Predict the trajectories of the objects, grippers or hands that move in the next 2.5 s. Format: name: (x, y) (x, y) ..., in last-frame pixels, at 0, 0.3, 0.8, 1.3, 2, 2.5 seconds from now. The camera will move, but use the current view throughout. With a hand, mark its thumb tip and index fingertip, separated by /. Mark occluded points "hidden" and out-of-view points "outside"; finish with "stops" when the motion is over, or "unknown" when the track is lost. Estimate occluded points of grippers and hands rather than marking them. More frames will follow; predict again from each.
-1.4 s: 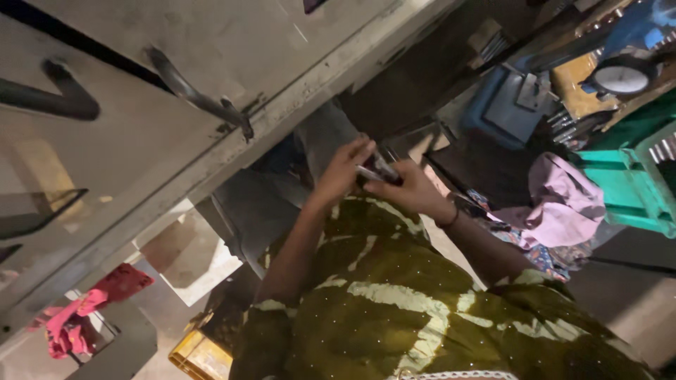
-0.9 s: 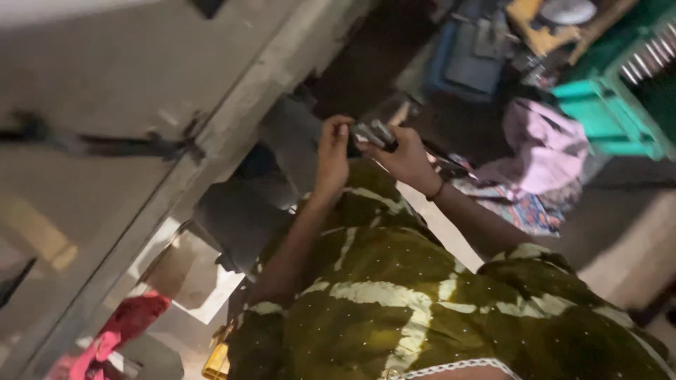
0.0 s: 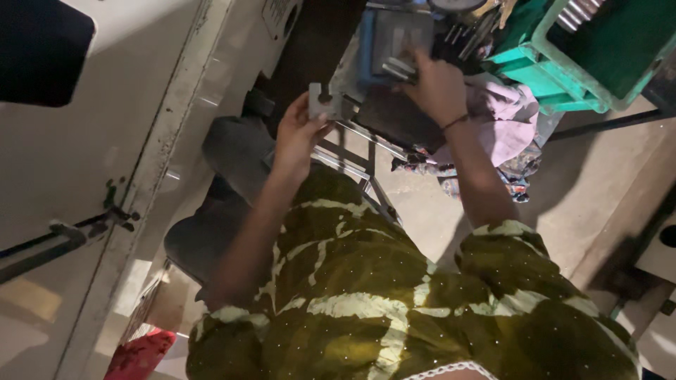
bunch of metal rods: (399, 70) (406, 107) (435, 121) (454, 99) (294, 134) (303, 159)
slotted metal gauge plate: (324, 103) (362, 44) (384, 38) (398, 47) stops
dark metal gauge plate: (404, 43) (405, 73) (407, 121) (406, 119) (227, 170) (255, 206)
left hand: (325, 115)/(314, 93) (370, 68)/(355, 40) (389, 58)/(377, 30) (382, 34)/(375, 26) (250, 169)/(249, 128) (289, 203)/(274, 159)
right hand: (402, 86)/(410, 54) (406, 116)/(413, 99) (415, 134)/(420, 133) (425, 114)/(422, 118) (294, 153)/(292, 146) (298, 189)/(297, 178)

